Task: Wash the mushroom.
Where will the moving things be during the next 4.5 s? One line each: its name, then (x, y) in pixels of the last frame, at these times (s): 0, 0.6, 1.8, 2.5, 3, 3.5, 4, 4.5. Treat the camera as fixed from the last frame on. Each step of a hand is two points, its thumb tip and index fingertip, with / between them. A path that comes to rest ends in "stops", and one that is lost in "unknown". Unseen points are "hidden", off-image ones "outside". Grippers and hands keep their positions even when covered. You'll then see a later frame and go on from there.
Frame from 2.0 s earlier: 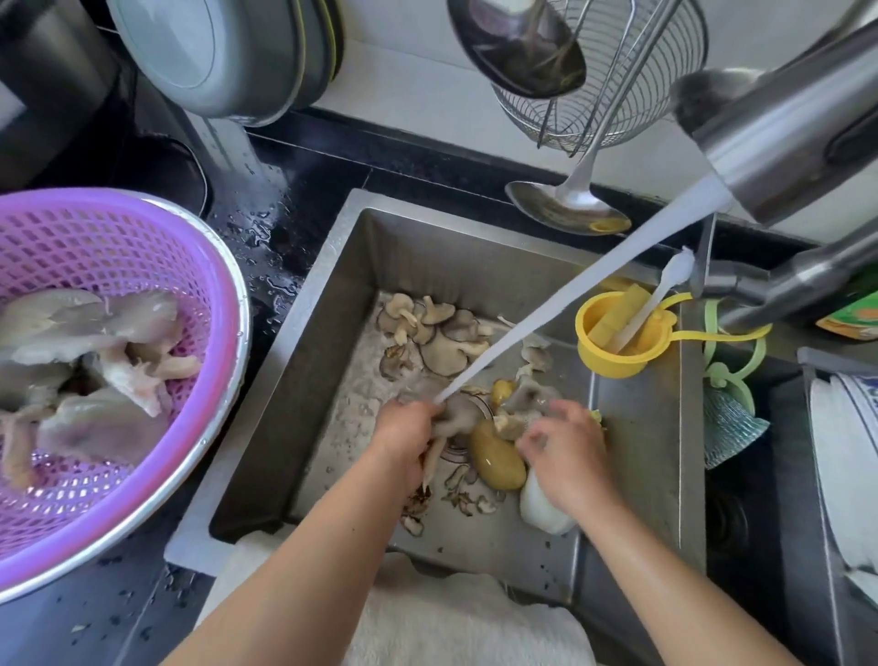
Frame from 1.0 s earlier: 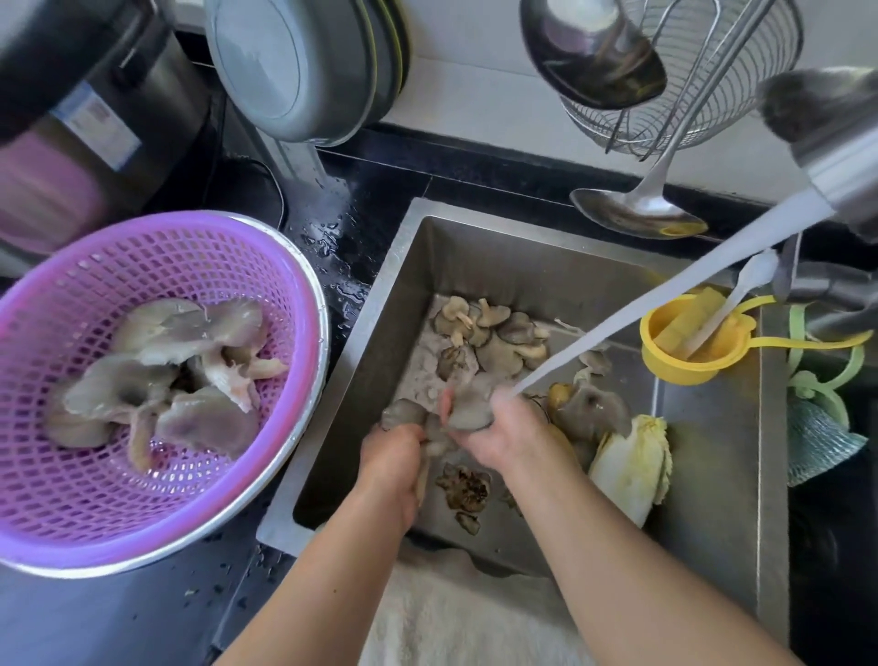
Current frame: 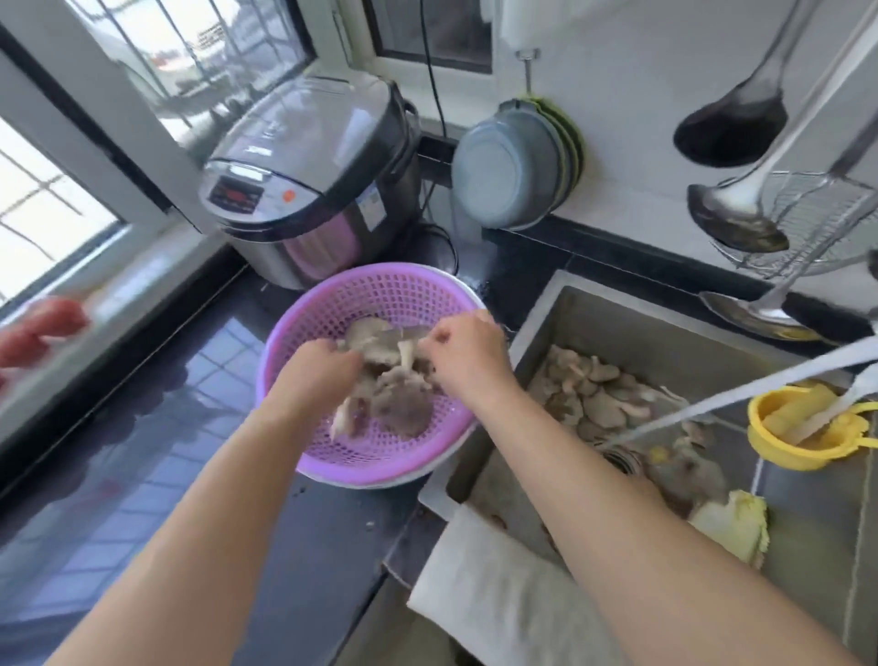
grey oyster mushrooms with long stem: (354, 398) (329, 384) stops
small oyster mushroom: (405, 384) (440, 379) stops
large oyster mushroom: (686, 477) (686, 477) (575, 455) (581, 447) (570, 445) (574, 434) (381, 327) (402, 327)
left hand: (352, 362)/(360, 371) (563, 437)/(595, 426) (588, 455)/(571, 456) (570, 434)/(571, 431) (575, 439)/(572, 435) (566, 420)/(565, 446) (456, 377)/(467, 338) (545, 449)/(551, 445)
right hand: (424, 338)/(422, 353) (637, 510)/(619, 507) (590, 449)/(587, 458) (625, 451)/(614, 452) (623, 437)/(609, 448) (648, 488)/(634, 489) (622, 487)/(613, 489) (606, 423)/(620, 376)

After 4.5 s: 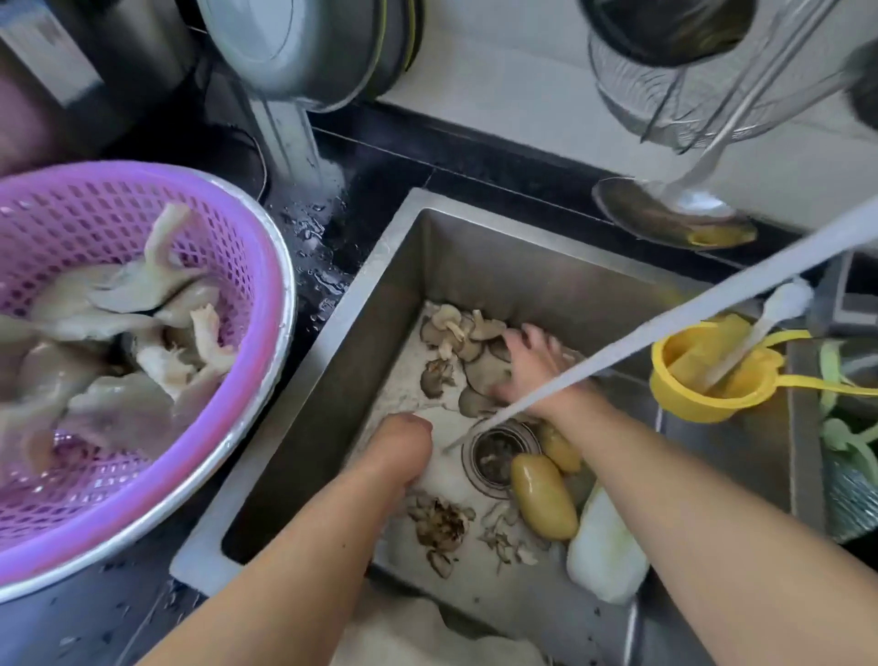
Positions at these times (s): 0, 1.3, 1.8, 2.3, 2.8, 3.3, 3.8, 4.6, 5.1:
bunch of pale oyster mushrooms: (491, 371) (567, 356) (560, 366) (570, 391) (598, 399) (507, 414) (604, 505) (132, 338) (117, 341)
bunch of small brown mushrooms: (447, 336) (447, 336) (451, 337) (456, 353) (474, 354) (429, 414) (446, 466) (96, 315) (44, 295)
left hand: (417, 437)/(428, 429) (432, 388)/(399, 383) (440, 387)/(443, 366) (469, 379)/(478, 354) (479, 374)/(481, 370) (440, 438)/(453, 414) (450, 457)/(457, 459) outside/(14, 259) (449, 447)/(462, 440)
right hand: (494, 392)/(507, 332) (565, 369)/(553, 361) (554, 376)/(553, 375) (567, 401)/(562, 400) (588, 413)/(581, 406) (507, 429)/(510, 425) (604, 521)/(609, 517) (52, 335)/(110, 264) (600, 463)/(588, 455)

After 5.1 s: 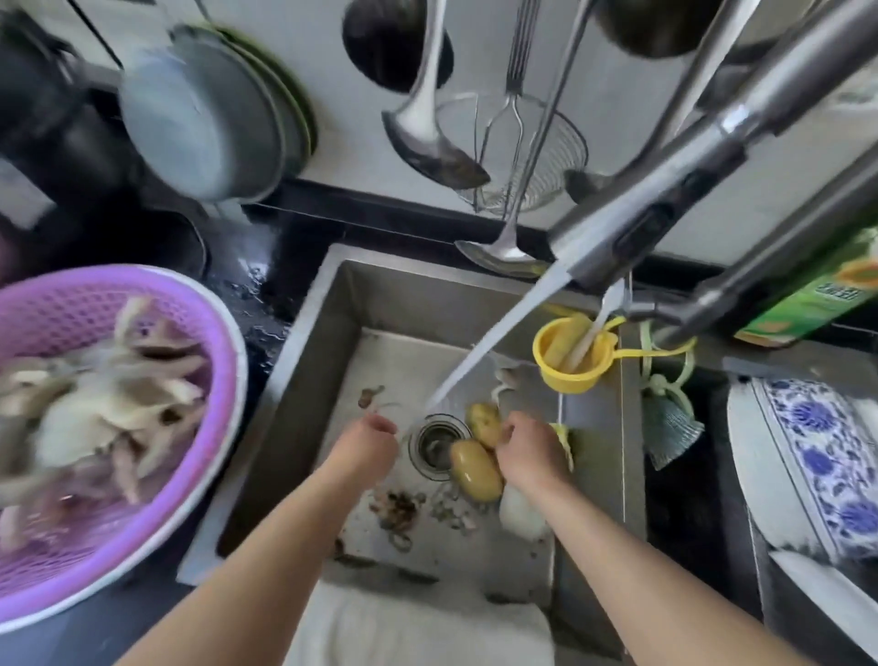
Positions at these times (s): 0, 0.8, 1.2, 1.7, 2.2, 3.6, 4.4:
small mushroom pieces: (505, 378) (499, 390) (500, 380) (407, 435) (420, 445) (414, 375) (143, 399)
left hand: (389, 447)/(400, 439) (374, 469)/(384, 475) (378, 469)/(388, 476) (406, 406)/(420, 416) (425, 412)/(446, 419) (430, 399)/(435, 399) (89, 406)/(92, 370)
right hand: (506, 437)/(499, 433) (506, 396)/(492, 370) (510, 382)/(510, 363) (402, 422)/(392, 422) (411, 395)/(405, 421) (513, 441)/(504, 431) (412, 510)/(406, 526)

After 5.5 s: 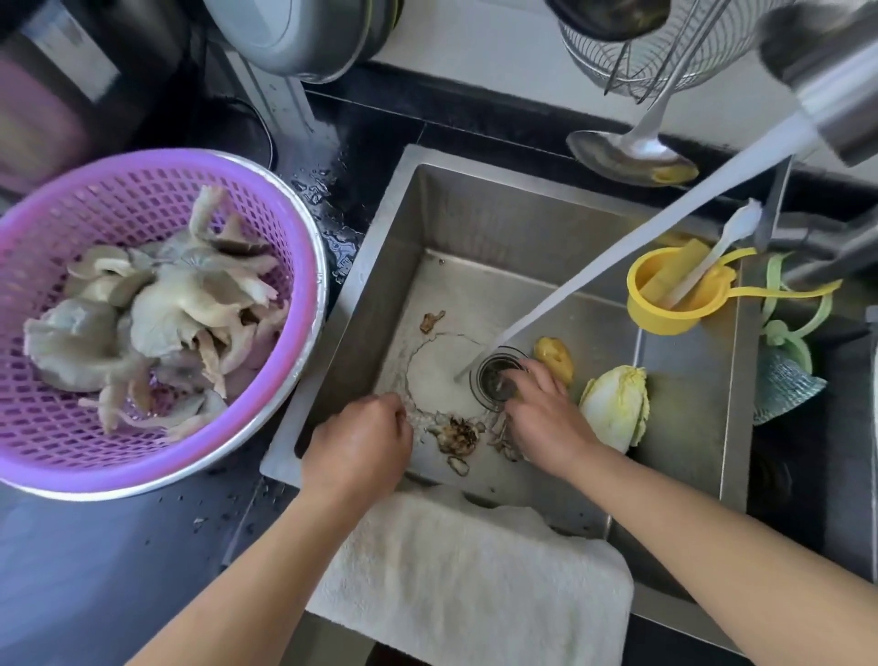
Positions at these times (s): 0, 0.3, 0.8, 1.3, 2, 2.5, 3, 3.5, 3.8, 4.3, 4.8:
thin white mushroom stem: hidden hidden (486, 367) (476, 366) (467, 378) hidden hidden hidden hidden (406, 301) (447, 334)
left hand: (401, 408)/(396, 424) (397, 406)/(393, 425) (398, 407)/(393, 424) (395, 406)/(389, 423) (387, 406)/(395, 421) (375, 446)/(391, 445) (249, 249)/(271, 249) (291, 294)/(288, 282) (265, 264)/(277, 260) (400, 324)/(409, 313) (471, 343)/(456, 337)
right hand: (526, 427)/(519, 419) (522, 417)/(518, 409) (485, 375)/(488, 361) (471, 346)/(462, 343) (463, 361)/(453, 360) (473, 367)/(460, 365) (540, 431)/(526, 432) (474, 401)/(457, 402) (478, 394)/(458, 394) (479, 332)/(456, 317) (476, 323)/(469, 320)

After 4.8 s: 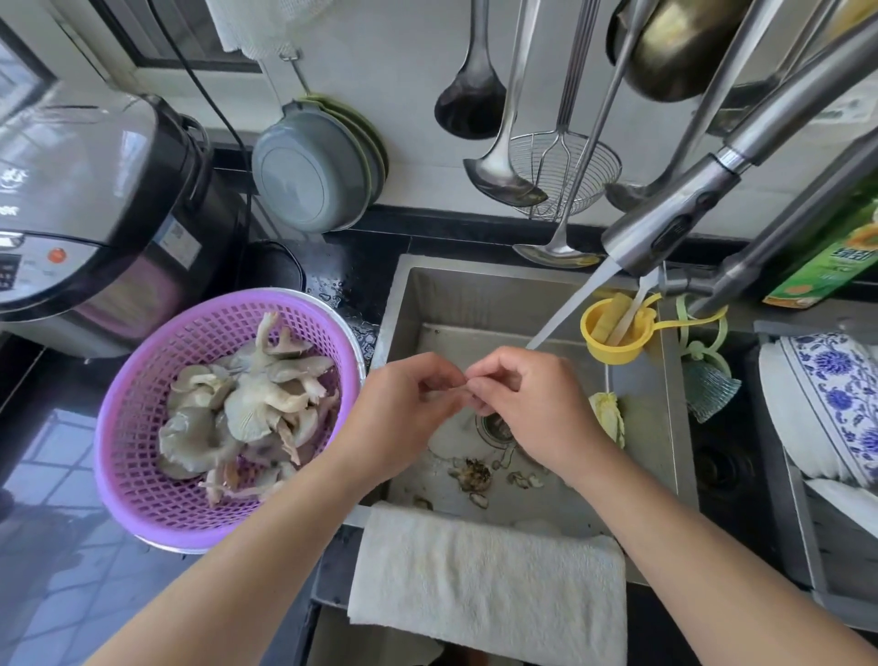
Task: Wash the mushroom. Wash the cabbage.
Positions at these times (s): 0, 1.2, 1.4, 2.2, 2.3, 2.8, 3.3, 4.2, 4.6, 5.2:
large potato: hidden (529, 432) (522, 428) (480, 420) (481, 414) (448, 411) (430, 435) (439, 414) (164, 461) (205, 486)
small potato: (540, 398) (540, 398) (540, 398) (540, 398) (536, 392) (513, 410) (479, 374) (522, 445) (258, 458) (268, 464)
left hand: (471, 395)/(462, 392) (428, 417)/(456, 410) (453, 438)/(466, 436) (486, 380)/(502, 394) (484, 382)/(501, 397) (437, 380)/(456, 391) (431, 396)/(442, 415) (456, 404)/(435, 387) (162, 472)/(152, 461) (404, 396)/(416, 377)
right hand: (473, 381)/(468, 381) (546, 443)/(541, 423) (536, 440)/(529, 416) (478, 384)/(467, 391) (510, 387)/(501, 388) (506, 391)/(503, 393) (463, 369)/(469, 366) (496, 420)/(506, 427) (237, 488)/(246, 438) (544, 456)/(561, 445)

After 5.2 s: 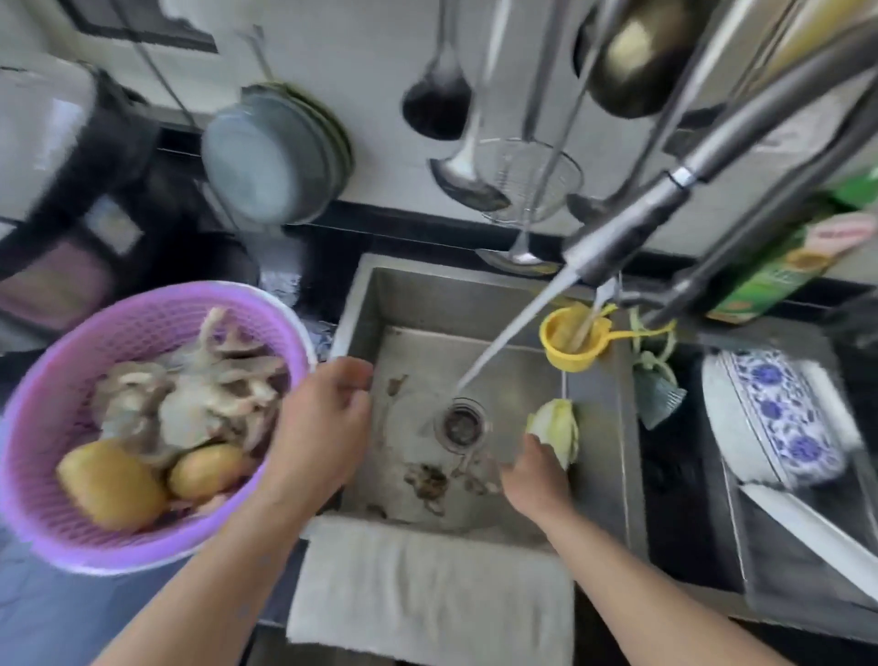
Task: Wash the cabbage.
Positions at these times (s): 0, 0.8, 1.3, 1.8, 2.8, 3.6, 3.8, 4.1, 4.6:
baby napa cabbage: (553, 434) (439, 403) (426, 404) (434, 395) (417, 390) (397, 410) (387, 415) (389, 423) (393, 424)
cabbage leaf: hidden hidden hidden hidden (452, 363) (448, 372) (436, 382) (433, 420) (444, 404)
left hand: (359, 401)/(372, 380) (427, 382)/(453, 406) (408, 384)/(434, 397) (420, 379)/(445, 390) (436, 388)/(420, 390) (400, 399)/(407, 398) (388, 403)/(400, 403) (388, 409)/(406, 411) (392, 410)/(410, 414)
right hand: (501, 463)/(518, 451) (438, 388)/(435, 393) (421, 405)/(430, 399) (431, 393)/(423, 394) (453, 393)/(452, 386) (445, 397)/(438, 402) (430, 415)/(424, 395) (441, 435)/(435, 432) (450, 430)/(447, 416)

